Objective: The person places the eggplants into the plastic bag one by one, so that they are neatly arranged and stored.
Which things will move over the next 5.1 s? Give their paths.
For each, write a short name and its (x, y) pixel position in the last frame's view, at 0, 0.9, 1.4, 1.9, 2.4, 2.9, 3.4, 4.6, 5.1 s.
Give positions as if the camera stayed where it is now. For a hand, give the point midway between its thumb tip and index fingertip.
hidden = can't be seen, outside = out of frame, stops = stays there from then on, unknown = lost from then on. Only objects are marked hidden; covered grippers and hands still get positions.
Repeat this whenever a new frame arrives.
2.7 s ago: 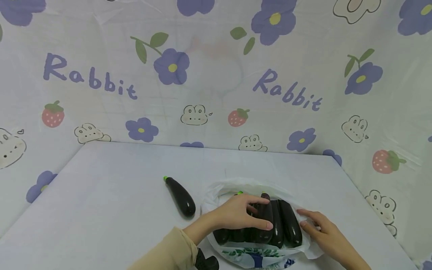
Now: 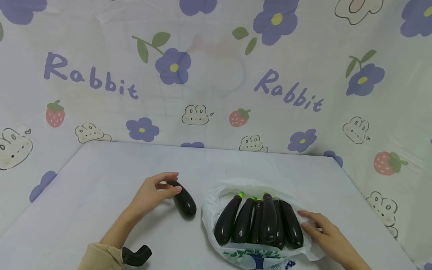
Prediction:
dark purple eggplant with green stem: (183, 200) (183, 200) (183, 199) (182, 199) (182, 199) (182, 199) (184, 199) (186, 182) (193, 187)
left hand: (187, 177) (187, 182) (190, 182) (190, 183) (191, 184) (191, 184) (192, 184) (191, 173) (199, 177)

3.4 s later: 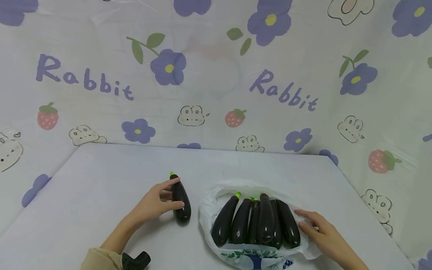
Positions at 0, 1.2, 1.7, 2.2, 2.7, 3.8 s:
dark purple eggplant with green stem: (180, 200) (181, 183) (188, 187) (192, 189) (207, 200) hidden
left hand: (189, 185) (188, 174) (195, 178) (199, 181) (213, 185) unknown

